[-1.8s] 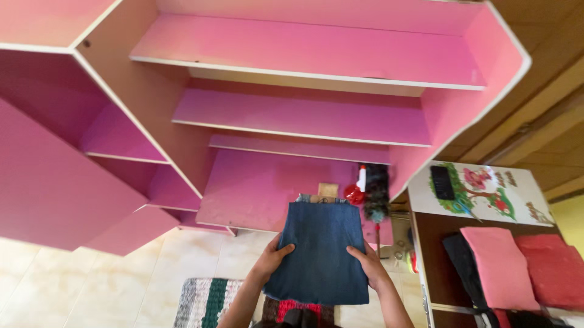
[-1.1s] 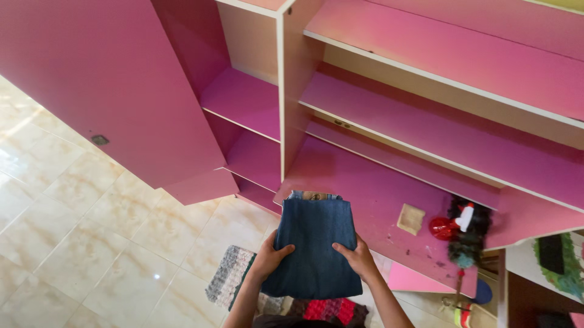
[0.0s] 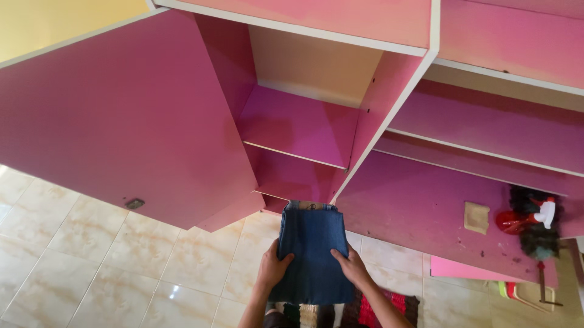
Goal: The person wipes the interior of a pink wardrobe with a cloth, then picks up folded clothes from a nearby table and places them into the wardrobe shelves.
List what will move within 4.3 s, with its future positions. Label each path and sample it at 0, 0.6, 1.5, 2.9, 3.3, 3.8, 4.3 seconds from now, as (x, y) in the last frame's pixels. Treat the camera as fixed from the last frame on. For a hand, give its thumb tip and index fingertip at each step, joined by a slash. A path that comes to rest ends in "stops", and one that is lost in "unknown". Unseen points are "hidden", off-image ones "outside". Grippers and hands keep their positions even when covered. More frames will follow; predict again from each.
folded blue jeans: (312, 253) (286, 249) (290, 227) (298, 218) (297, 216) (298, 213) (299, 222)
left hand: (292, 254)/(283, 237) (270, 244)/(264, 229) (277, 230)/(272, 217) (292, 205)/(290, 196) (293, 228)/(293, 214) (294, 222)/(296, 211) (293, 235)/(290, 221)
right hand: (332, 250)/(334, 240) (306, 246)/(316, 238) (308, 231)/(311, 228) (312, 211)/(321, 206) (294, 228)/(301, 217) (297, 224)/(302, 214) (297, 236)/(303, 223)

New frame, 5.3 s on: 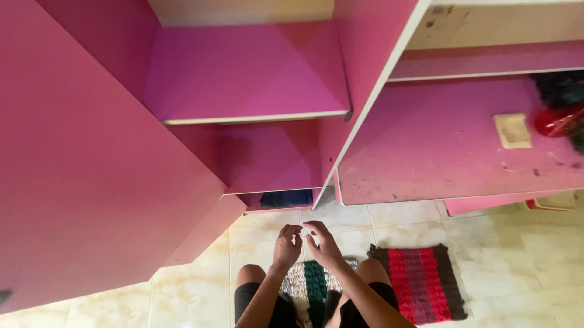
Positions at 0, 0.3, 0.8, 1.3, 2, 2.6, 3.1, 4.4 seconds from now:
left hand: (298, 235)/(301, 228) (331, 230)/(336, 217) (547, 285)/(559, 273) outside outside outside outside outside
right hand: (306, 235)/(304, 224) (356, 233)/(356, 216) outside outside outside outside outside outside

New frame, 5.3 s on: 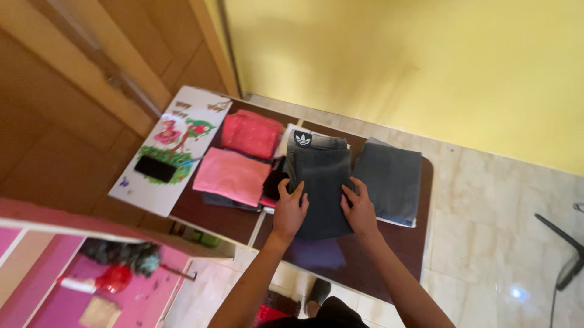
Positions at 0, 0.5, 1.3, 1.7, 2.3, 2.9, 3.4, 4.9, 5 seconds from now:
folded black Adidas pants: (320, 185) (172, 252) outside outside outside outside outside outside outside
left hand: (306, 195)/(302, 182) (172, 265)/(161, 255) outside outside outside outside outside outside outside
right hand: (343, 196)/(344, 186) (207, 239)/(201, 228) outside outside outside outside outside outside outside

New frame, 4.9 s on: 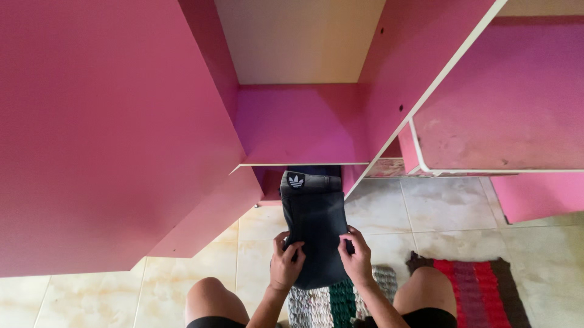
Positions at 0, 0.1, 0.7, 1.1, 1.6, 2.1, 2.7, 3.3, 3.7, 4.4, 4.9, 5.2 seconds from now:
folded black Adidas pants: (316, 228) (312, 235) (308, 209) (310, 192) (308, 189) (307, 188) (308, 189) (312, 199) stops
left hand: (299, 250)/(301, 245) (300, 246)/(301, 241) (299, 203)/(300, 198) (302, 185)/(303, 175) (308, 191)/(299, 177) (308, 191)/(302, 174) (295, 199)/(305, 184) (307, 216)/(304, 199) (322, 212)/(324, 202) (348, 204)/(349, 199) (377, 181)/(385, 162) outside
right hand: (341, 240)/(343, 236) (336, 238)/(338, 234) (333, 200)/(333, 196) (330, 185)/(330, 174) (309, 204)/(318, 184) (308, 207)/(315, 178) (311, 204)/(315, 177) (323, 210)/(321, 194) (328, 209)/(329, 197) (342, 202)/(342, 195) (436, 159)/(441, 138) outside

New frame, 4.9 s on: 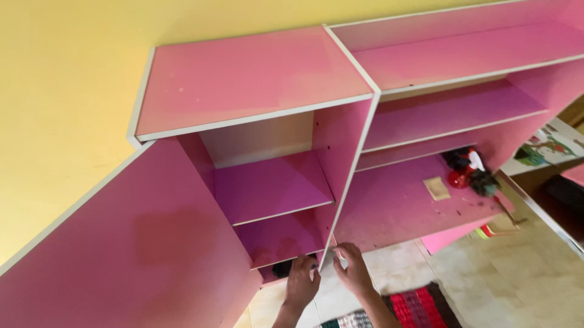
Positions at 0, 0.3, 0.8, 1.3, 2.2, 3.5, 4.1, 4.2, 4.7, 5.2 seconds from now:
left hand: (316, 272)/(316, 265) (362, 284)/(366, 273) (485, 312)/(492, 308) outside outside outside outside outside outside outside
right hand: (334, 259)/(334, 250) (384, 279)/(389, 269) outside/(529, 325) outside outside outside outside outside outside outside

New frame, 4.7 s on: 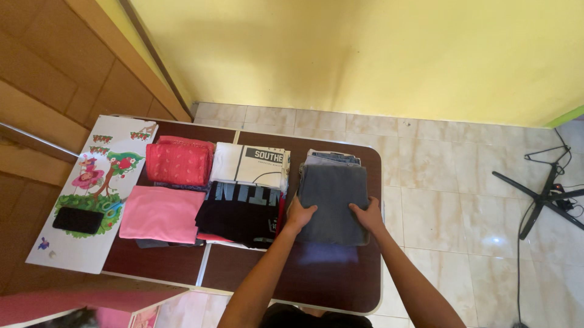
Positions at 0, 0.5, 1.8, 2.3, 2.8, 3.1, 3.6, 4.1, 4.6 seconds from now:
folded gray pants: (333, 204) (334, 193) (243, 308) outside outside outside outside outside outside
left hand: (315, 206)/(299, 193) (315, 192)/(302, 181) outside/(199, 320) outside outside outside outside outside outside
right hand: (351, 204)/(371, 197) (358, 189)/(356, 187) (270, 303)/(278, 282) outside outside outside outside outside outside

